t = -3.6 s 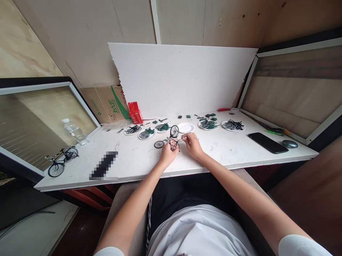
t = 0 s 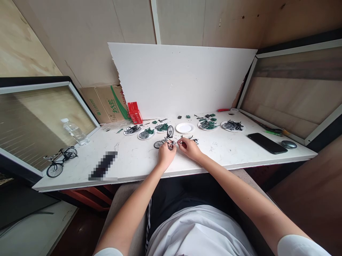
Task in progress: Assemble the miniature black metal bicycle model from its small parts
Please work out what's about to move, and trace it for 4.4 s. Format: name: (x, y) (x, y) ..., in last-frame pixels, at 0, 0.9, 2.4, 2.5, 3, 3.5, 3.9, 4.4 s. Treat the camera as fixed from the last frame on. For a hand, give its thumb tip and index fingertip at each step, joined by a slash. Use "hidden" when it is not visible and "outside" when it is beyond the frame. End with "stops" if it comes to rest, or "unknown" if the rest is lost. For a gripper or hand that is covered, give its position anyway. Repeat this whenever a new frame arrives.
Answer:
right hand: (179, 145)/(178, 145) (179, 144)/(178, 144) (180, 144)/(181, 144) (180, 145)/(181, 145) (179, 143)/(184, 146) (179, 144)/(181, 145) (179, 144)/(182, 145) (179, 142)/(185, 146)

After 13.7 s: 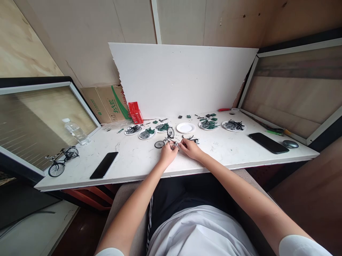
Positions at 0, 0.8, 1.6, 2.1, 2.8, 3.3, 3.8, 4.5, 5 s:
right hand: (179, 144)/(182, 147) (180, 144)/(182, 145) (179, 143)/(183, 146) (179, 142)/(185, 146) (182, 140)/(187, 148) (184, 138)/(189, 145) stops

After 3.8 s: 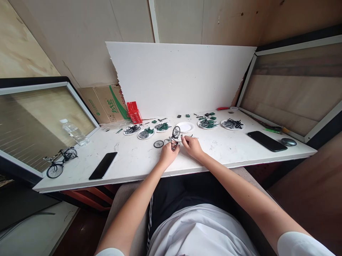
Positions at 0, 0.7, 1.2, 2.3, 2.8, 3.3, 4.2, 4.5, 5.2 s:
small thin screwdriver: (184, 140) (185, 141) (184, 139) (184, 140) (184, 141) (183, 140) (185, 139) (188, 138) (198, 138)
right hand: (182, 138)/(188, 145) (183, 138)/(188, 146) (181, 137)/(188, 144) (181, 139)/(187, 145) (181, 139)/(187, 145) (181, 140)/(187, 146) (183, 137)/(186, 143) (183, 137)/(187, 141) (192, 140)/(199, 141)

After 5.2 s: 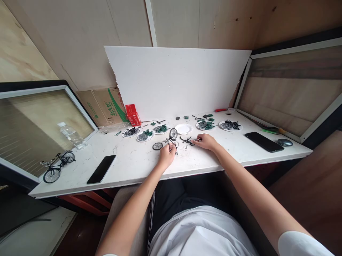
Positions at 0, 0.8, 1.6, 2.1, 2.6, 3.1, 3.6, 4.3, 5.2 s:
right hand: (191, 142)/(198, 143) (190, 135)/(192, 140) (180, 144)/(180, 143) (180, 144)/(181, 147) (179, 145)/(181, 149) (178, 146)/(181, 149) (179, 148)/(179, 149) (180, 147)/(181, 147) (180, 147)/(177, 145)

